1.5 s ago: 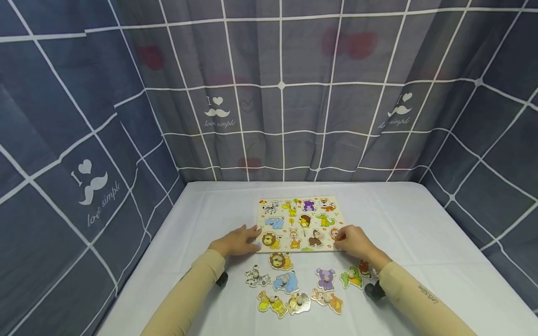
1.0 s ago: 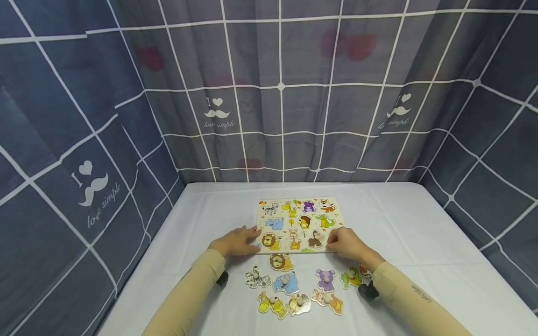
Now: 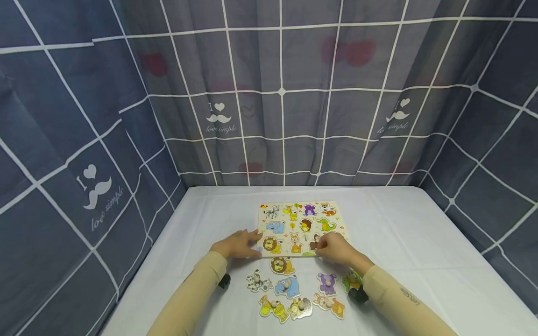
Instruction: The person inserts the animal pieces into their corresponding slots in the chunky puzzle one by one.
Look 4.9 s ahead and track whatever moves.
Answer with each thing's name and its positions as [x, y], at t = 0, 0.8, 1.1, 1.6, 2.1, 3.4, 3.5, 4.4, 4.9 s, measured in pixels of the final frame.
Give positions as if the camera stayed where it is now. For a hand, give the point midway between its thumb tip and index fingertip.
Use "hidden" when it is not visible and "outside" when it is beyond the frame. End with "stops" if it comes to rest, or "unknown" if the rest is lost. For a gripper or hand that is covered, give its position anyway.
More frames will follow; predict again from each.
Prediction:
right hand: [316, 257] [313, 258] [313, 258] [311, 258] [304, 258] [279, 268] [279, 269] [279, 272] [276, 273]

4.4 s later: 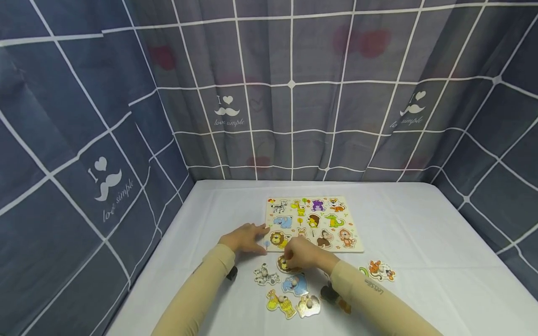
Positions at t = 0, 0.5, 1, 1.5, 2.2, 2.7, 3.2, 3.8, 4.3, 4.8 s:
lion puzzle piece: [286, 265] [285, 266] [285, 263] [285, 261] [285, 261] [283, 257] [285, 252] [283, 250] [280, 247] [281, 244]
right hand: [286, 268] [284, 269] [284, 266] [285, 264] [285, 262] [284, 259] [285, 256] [283, 253] [281, 250] [281, 248]

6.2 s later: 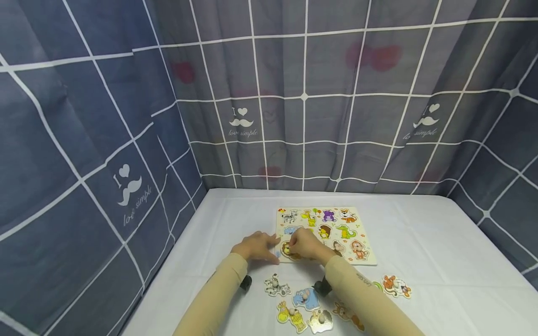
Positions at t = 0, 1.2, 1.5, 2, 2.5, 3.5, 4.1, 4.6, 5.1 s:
right hand: [288, 253] [287, 253] [287, 253] [288, 254] [289, 253] [292, 263] [294, 278] [297, 292] [300, 303]

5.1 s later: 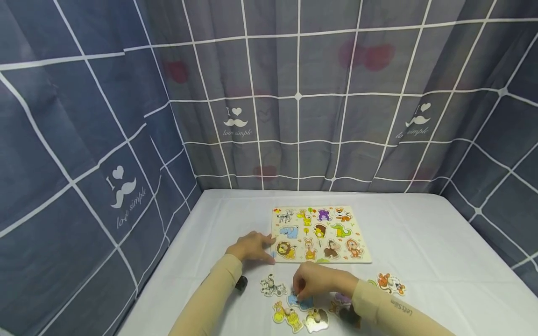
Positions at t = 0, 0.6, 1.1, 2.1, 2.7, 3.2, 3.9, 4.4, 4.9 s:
blue elephant puzzle piece: [300, 301] [300, 301] [299, 301] [297, 284] [299, 275] [299, 269] [296, 260] [295, 252] [294, 248]
right hand: [296, 302] [296, 304] [295, 304] [294, 285] [297, 277] [297, 271] [294, 261] [292, 254] [290, 248]

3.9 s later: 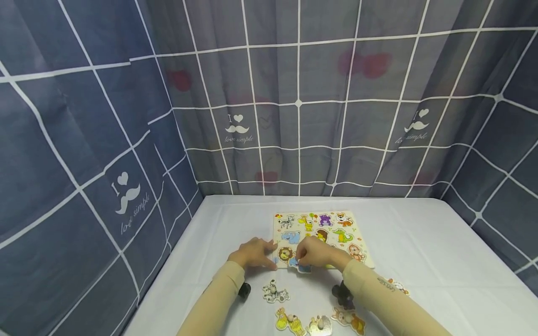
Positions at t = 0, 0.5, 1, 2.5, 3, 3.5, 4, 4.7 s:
blue elephant puzzle piece: [299, 265] [298, 257] [296, 252] [291, 239] stops
right hand: [297, 266] [295, 259] [293, 253] [289, 241] stops

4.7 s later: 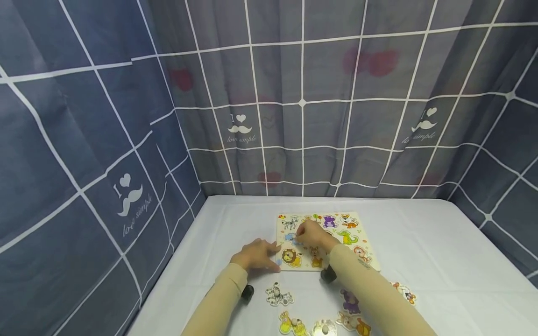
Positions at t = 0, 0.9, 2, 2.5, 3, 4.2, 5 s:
zebra puzzle piece: [278, 297] [278, 297] [278, 297] [278, 297] [277, 296] [277, 294] [281, 285]
right hand: [294, 242] [285, 268] [271, 296] [270, 297] [271, 299] [276, 297] [282, 288]

